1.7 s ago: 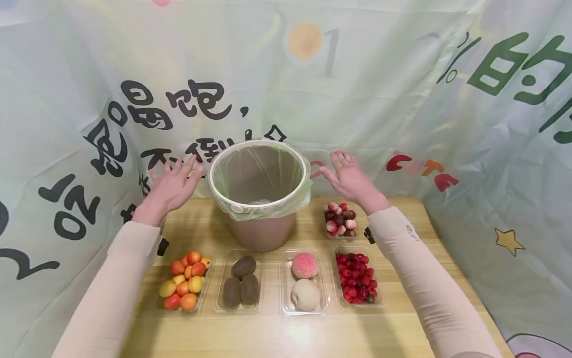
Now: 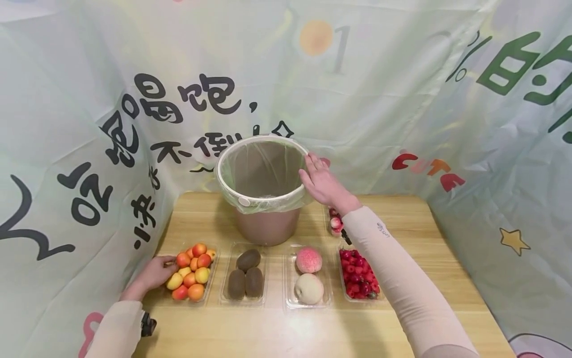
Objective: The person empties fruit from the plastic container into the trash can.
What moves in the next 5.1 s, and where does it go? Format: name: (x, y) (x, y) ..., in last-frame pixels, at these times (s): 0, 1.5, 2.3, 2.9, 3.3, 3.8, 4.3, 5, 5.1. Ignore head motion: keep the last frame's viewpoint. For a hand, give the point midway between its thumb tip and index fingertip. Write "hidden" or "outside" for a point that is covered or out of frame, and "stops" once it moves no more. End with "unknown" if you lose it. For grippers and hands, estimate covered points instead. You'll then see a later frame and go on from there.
clear plastic apricot container: (190, 274) (190, 244) (187, 206) (193, 167) (215, 156) (244, 151) (252, 150) stops
bunch of orange and yellow apricots: (191, 272) (191, 240) (188, 202) (193, 166) (214, 154) (242, 149) (252, 149) (250, 153) (251, 155)
left hand: (184, 265) (177, 244) (172, 206) (180, 169) (200, 155) (226, 150) (236, 147) (234, 144) (233, 142)

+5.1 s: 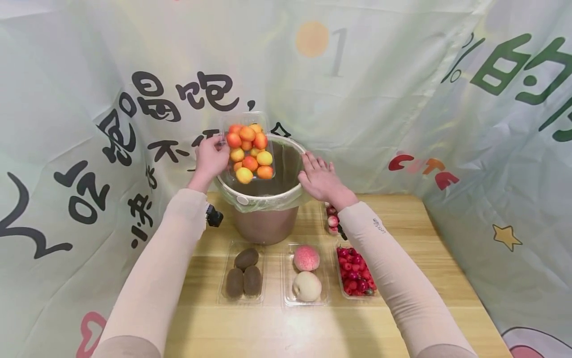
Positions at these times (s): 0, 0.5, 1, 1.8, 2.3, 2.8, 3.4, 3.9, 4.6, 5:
clear plastic apricot container: (248, 146) (249, 140) (248, 138) (246, 136) (245, 135) (246, 135) (245, 134) (244, 132) stops
bunch of orange and yellow apricots: (249, 153) (248, 145) (248, 142) (248, 139) (246, 146) (247, 149) (250, 152) (252, 155) (255, 149) (257, 149)
left hand: (231, 141) (232, 133) (231, 131) (229, 126) (230, 127) (231, 126) (229, 124) (228, 123) stops

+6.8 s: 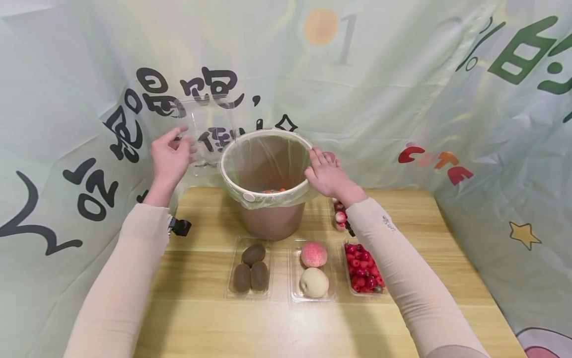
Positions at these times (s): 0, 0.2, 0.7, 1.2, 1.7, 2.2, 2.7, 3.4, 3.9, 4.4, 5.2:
clear plastic apricot container: (204, 130) (197, 137) (189, 165) (192, 194) (199, 227) (197, 249) (194, 260) (192, 263) stops
left hand: (192, 130) (182, 137) (165, 159) (174, 190) (184, 223) (181, 241) (179, 248) (176, 248) (182, 238) (219, 241) (234, 256)

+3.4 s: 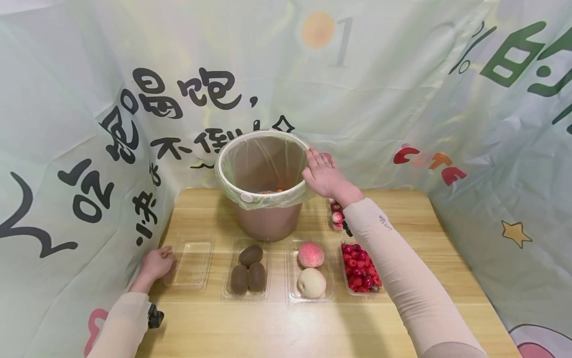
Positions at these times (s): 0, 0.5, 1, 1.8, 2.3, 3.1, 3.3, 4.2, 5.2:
clear plastic kiwi container: (248, 270) (248, 270) (248, 270) (248, 270) (246, 270) (246, 268) (246, 265) (252, 252) (248, 217)
three brown kiwis: (248, 271) (248, 271) (248, 271) (248, 271) (248, 271) (248, 268) (248, 266) (253, 256) (248, 222)
left hand: (172, 250) (178, 240) (216, 242) (231, 257) (238, 263) (236, 263) (235, 260) (237, 247) (231, 214)

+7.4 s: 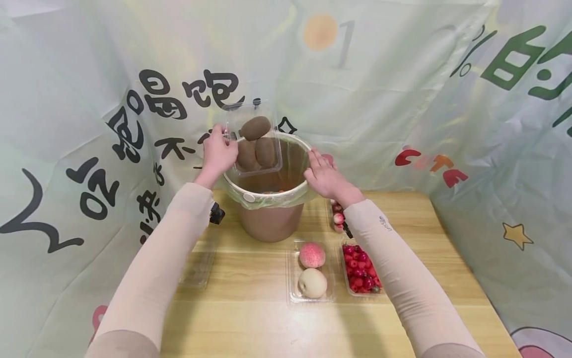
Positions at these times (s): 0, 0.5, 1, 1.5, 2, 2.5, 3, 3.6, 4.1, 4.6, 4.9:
clear plastic kiwi container: (254, 139) (254, 137) (254, 135) (252, 132) (249, 129) (249, 129) (250, 128) (250, 125) (246, 122) (249, 138) (253, 150)
left hand: (233, 135) (236, 132) (236, 131) (234, 129) (233, 128) (233, 128) (234, 125) (234, 123) (228, 123) (228, 135) (232, 145)

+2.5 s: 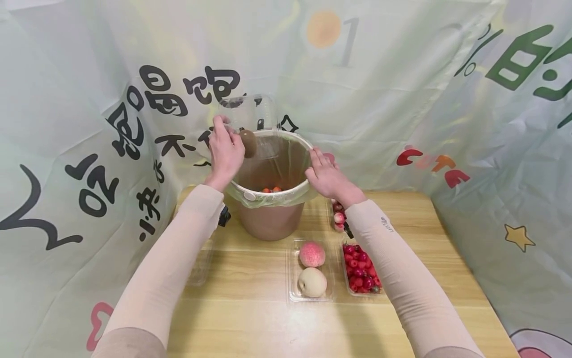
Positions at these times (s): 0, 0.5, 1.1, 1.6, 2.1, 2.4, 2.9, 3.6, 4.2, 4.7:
clear plastic kiwi container: (250, 127) (251, 126) (251, 122) (247, 120) (251, 136) (254, 148) (251, 173) (247, 203) (243, 241) (242, 260)
left hand: (234, 125) (236, 123) (236, 121) (230, 121) (229, 133) (234, 143) (230, 166) (227, 196) (227, 230) (227, 255)

